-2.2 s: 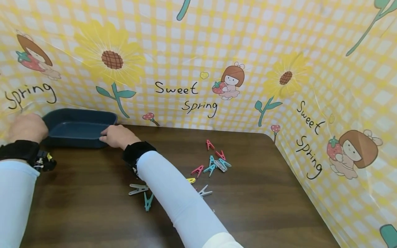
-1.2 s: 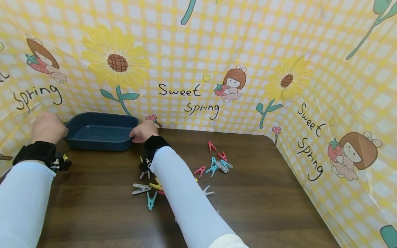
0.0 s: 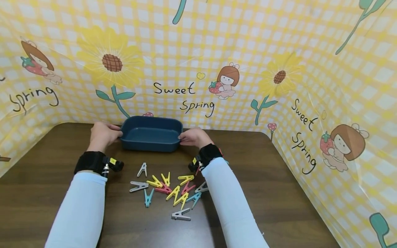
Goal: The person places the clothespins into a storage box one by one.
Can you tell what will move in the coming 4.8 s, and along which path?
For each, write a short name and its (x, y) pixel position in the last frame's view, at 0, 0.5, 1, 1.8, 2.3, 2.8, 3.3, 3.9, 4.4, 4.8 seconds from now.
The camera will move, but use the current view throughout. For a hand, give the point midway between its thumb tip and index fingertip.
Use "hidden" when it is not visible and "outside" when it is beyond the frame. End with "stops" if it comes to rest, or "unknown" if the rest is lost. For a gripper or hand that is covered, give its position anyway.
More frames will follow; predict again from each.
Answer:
dark blue storage box: (151, 134) (168, 135) (173, 135) (173, 137) stops
left hand: (116, 132) (133, 133) (139, 134) (139, 138) (140, 131) (142, 143) (146, 150) (151, 142) (150, 136) (151, 137)
right hand: (173, 137) (189, 139) (194, 138) (197, 133) (195, 137) (193, 133) (192, 129) (186, 133) (185, 131) (189, 128)

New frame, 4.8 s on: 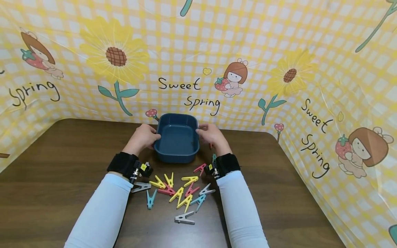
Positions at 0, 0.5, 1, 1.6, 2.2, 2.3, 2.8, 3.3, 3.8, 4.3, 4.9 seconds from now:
red clothespin: hidden (223, 153) (223, 153) (225, 154) (225, 155) (226, 154) (228, 148) (203, 129) (182, 139) (176, 149) (176, 149)
right hand: (193, 127) (221, 121) (221, 140) (215, 152) (216, 150) (217, 150) (218, 144) (195, 133) (174, 142) (174, 141) (196, 123)

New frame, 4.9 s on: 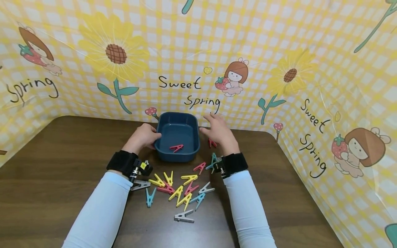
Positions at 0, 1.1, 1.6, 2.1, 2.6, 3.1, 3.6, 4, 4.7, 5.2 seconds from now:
red clothespin: (212, 143) (212, 141) (211, 142) (213, 136) (191, 127) (184, 143) (182, 146) stops
right hand: (196, 122) (208, 144) (208, 144) (209, 139) (188, 129) (180, 143) (179, 145) (180, 134) (205, 124) (218, 141)

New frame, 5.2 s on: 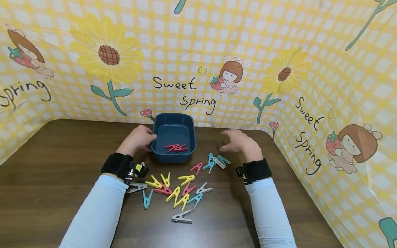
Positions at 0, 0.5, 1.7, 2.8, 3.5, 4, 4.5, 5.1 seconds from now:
teal clothespin: (224, 160) (223, 159) (224, 154) (202, 133) (176, 147) (178, 150) stops
right hand: (214, 141) (219, 154) (222, 155) (196, 135) (172, 148) (172, 149) (179, 133) (206, 127)

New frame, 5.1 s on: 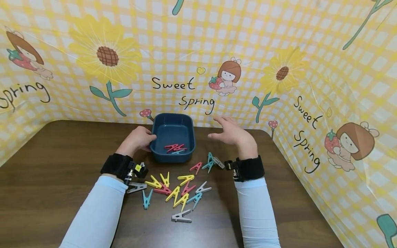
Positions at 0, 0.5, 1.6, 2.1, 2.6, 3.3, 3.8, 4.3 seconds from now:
gray clothespin: (218, 163) (218, 163) (221, 162) (215, 146) (186, 135) (165, 150) (169, 152) (169, 152)
right hand: (205, 127) (212, 152) (212, 160) (207, 145) (178, 137) (159, 149) (161, 144) (176, 132)

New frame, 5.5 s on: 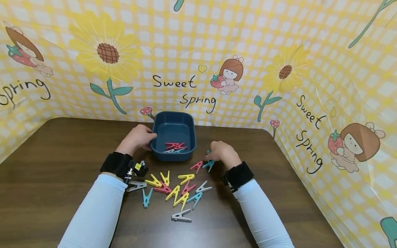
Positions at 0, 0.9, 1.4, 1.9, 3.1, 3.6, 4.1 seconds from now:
light blue clothespin: (208, 153) (209, 151) (214, 139) (202, 133) (186, 141) stops
right hand: (203, 157) (207, 154) (209, 142) (197, 134) (177, 135) (191, 128) (200, 144)

